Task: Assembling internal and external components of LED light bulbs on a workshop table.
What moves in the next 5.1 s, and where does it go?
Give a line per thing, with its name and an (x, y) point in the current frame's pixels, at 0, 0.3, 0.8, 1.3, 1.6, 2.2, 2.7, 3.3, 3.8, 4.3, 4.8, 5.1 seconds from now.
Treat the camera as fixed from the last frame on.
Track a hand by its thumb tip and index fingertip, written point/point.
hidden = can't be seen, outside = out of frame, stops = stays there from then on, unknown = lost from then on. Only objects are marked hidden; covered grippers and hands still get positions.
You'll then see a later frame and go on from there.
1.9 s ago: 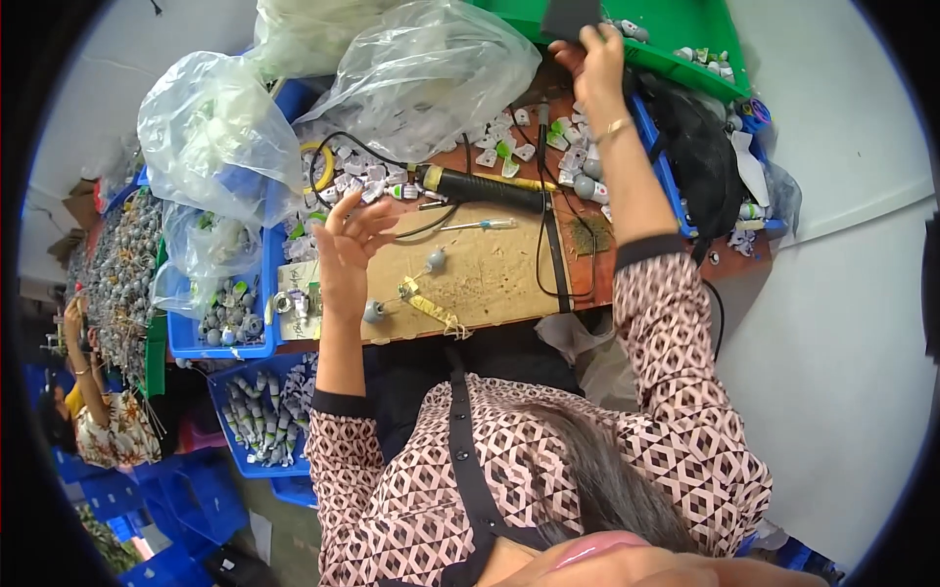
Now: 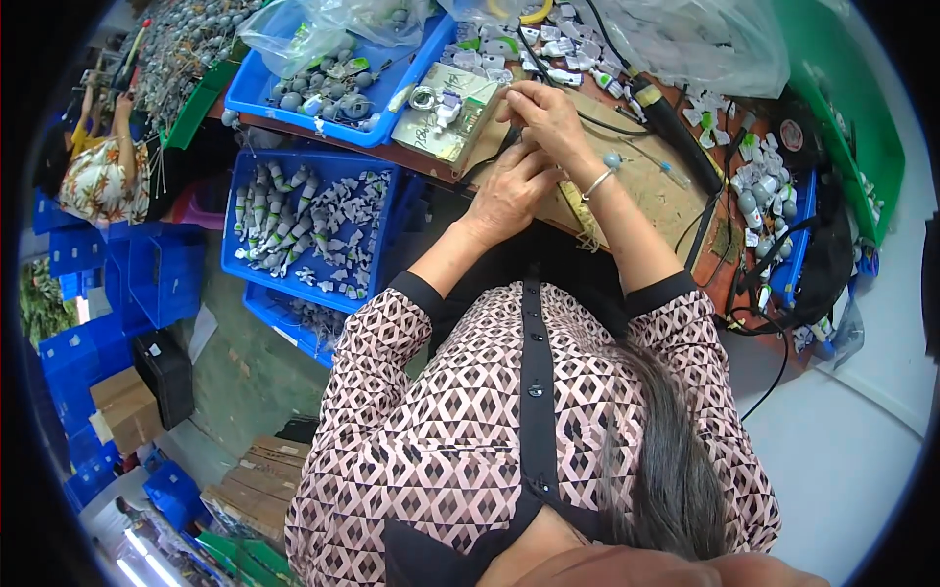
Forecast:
grey ball parts joined by wires: (532, 178) (532, 178) (532, 178) (532, 178) (542, 186) (534, 181) (531, 185) (531, 178) (535, 170) (552, 176) stops
blade wrapped in yellow tape: (579, 210) (579, 210) (579, 210) (579, 210) (578, 171) (573, 168) (574, 185) (575, 204) stops
left hand: (544, 185)/(561, 170) (511, 172)/(509, 149) (480, 135)/(445, 95) (500, 158)/(476, 117) (542, 200)/(547, 171) (527, 196)/(534, 167) (530, 195)/(534, 161) (527, 193)/(532, 159) (529, 183)/(535, 152) (551, 181)/(559, 164) stops
right hand: (505, 97)/(500, 99) (498, 108)/(501, 123) (486, 113)/(486, 130) (555, 109)/(553, 98) (581, 196)/(570, 173) (574, 198)/(565, 171) (518, 135)/(518, 118) (563, 138)/(571, 123) (581, 160)/(574, 144) (572, 157)/(575, 151) (569, 159)/(573, 154) (638, 185)/(644, 182)

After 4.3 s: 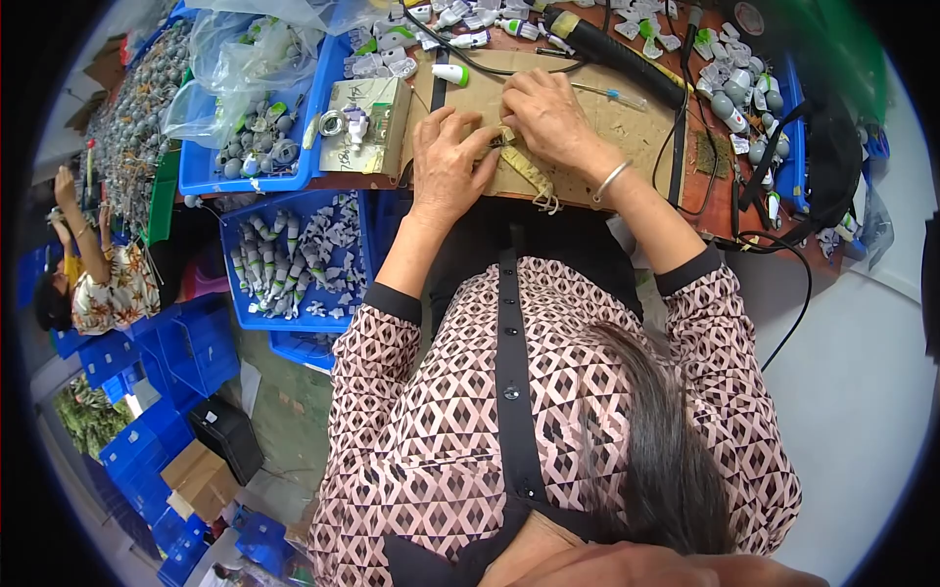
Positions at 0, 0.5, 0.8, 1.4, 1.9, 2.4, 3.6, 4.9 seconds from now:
grey ball parts joined by wires: (485, 150) (487, 149) (487, 149) (460, 148) (451, 122) (494, 146) (483, 154) (544, 117)
left hand: (493, 153)/(494, 133) (491, 153)/(495, 133) (489, 153)/(493, 131) (478, 140)/(473, 134) (474, 110)/(468, 107) (491, 113)/(496, 117) (492, 119)/(495, 116) (559, 140)/(542, 84)
right hand: (508, 120)/(509, 112) (506, 122)/(508, 115) (586, 126)/(593, 119) (511, 139)/(504, 115) (493, 115)/(488, 112) (512, 106)/(520, 92) (499, 116)/(501, 115) (563, 80)/(557, 78)

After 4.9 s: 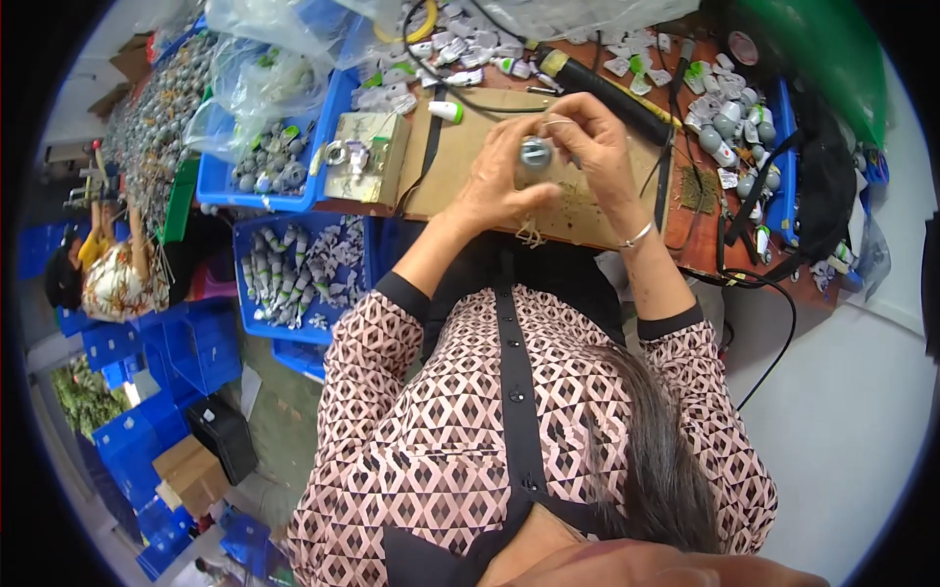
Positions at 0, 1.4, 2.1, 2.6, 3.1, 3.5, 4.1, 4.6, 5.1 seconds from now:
grey ball parts joined by wires: (535, 154) (496, 178) (441, 135) (461, 146) stops
blade wrapped in yellow tape: (527, 225) (527, 225) (486, 145) (510, 150) stops
small white plastic shell: hidden (618, 70) (504, 183) (532, 192) (535, 199) (535, 201) (539, 202) (535, 197) (524, 209)
large clear plastic bag: (595, 16) (595, 16) (595, 16) (595, 16) (595, 16) (595, 16) (595, 16) (595, 16) outside
left hand: (549, 175)/(535, 122) (509, 210)/(510, 193) (473, 169)/(476, 157) (525, 201)/(529, 171) (529, 208)/(529, 185) (530, 209)/(531, 185) (535, 211)/(535, 188) (532, 205)/(532, 184) (527, 216)/(529, 192)
right hand: (553, 119)/(548, 116) (630, 67)/(623, 66) (517, 161)/(519, 155) (475, 32)/(455, 26) (481, 13)/(465, 16) (446, 25)/(429, 35) (453, 49)/(434, 56) (428, 70)/(421, 84) outside

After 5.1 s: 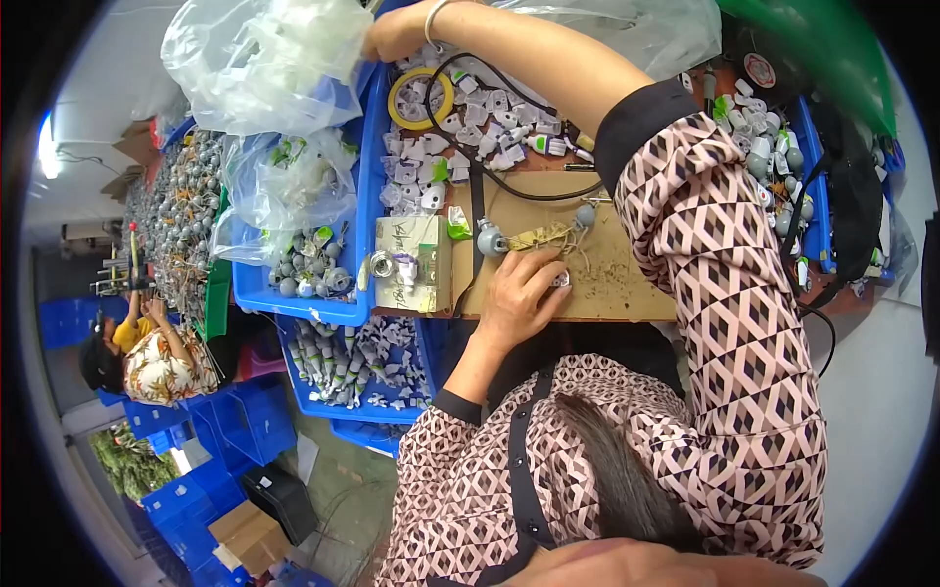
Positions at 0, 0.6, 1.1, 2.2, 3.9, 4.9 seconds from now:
left hand: (565, 286)/(565, 264) (570, 279)/(570, 256) (575, 282)/(573, 260) (560, 286)/(558, 250) (564, 273)/(555, 251) (537, 206)/(530, 198)
right hand: (385, 50)/(382, 52) (424, 63)/(419, 75) (431, 85)/(425, 80) (432, 93)/(428, 85) (584, 254)/(577, 244) (560, 196)/(565, 186)

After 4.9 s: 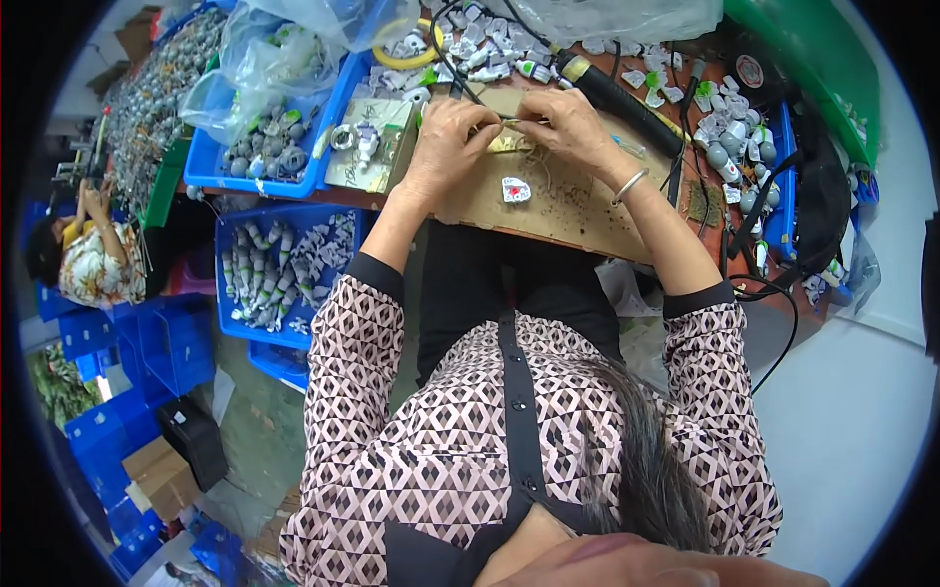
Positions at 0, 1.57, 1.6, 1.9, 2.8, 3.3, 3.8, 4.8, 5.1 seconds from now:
grey ball parts joined by wires: hidden (496, 253) (497, 253) (520, 236) (522, 228) (531, 227) (532, 219) (516, 207) (519, 207)
small white plastic shell: (515, 189) (515, 189) (515, 189) (522, 182) (531, 178) (536, 181) (534, 172) (521, 158) (522, 158)
tiny red insert: (515, 191) (515, 191) (515, 191) (519, 187) (530, 179) (536, 181) hidden hidden hidden
left hand: (497, 130)/(491, 122) (509, 209)/(512, 209) (511, 209)/(514, 209) (516, 196)/(517, 195) (512, 187)/(513, 182) (527, 191)/(531, 170) (522, 191)/(526, 158) (515, 165)/(522, 150) (515, 168)/(521, 149)
right hand: (520, 126)/(528, 119) (526, 216)/(539, 220) (526, 212)/(539, 218) (531, 188)/(543, 183) (534, 179)/(549, 181) (534, 180)/(559, 187) (531, 179)/(548, 185) (523, 166)/(526, 170) (522, 166)/(526, 170)

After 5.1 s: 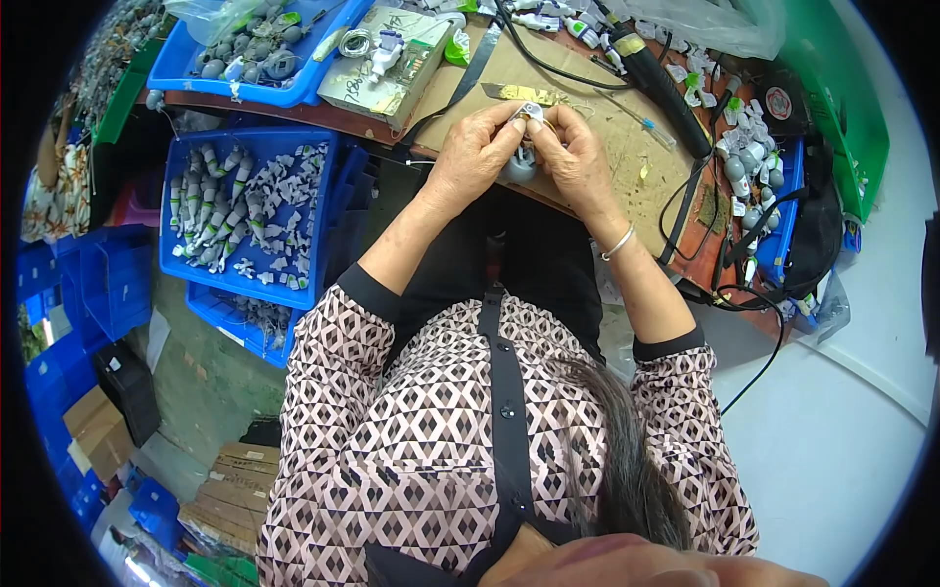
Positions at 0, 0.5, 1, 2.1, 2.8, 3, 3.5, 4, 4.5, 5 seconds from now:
right hand: (530, 121)/(529, 129) (525, 118)/(530, 127) (528, 118)/(530, 122) (565, 154)/(564, 118) (573, 150)/(568, 114) (572, 147)/(569, 111) (560, 152)/(560, 119) (556, 147)/(561, 117) (551, 140)/(560, 113) (553, 143)/(571, 122)

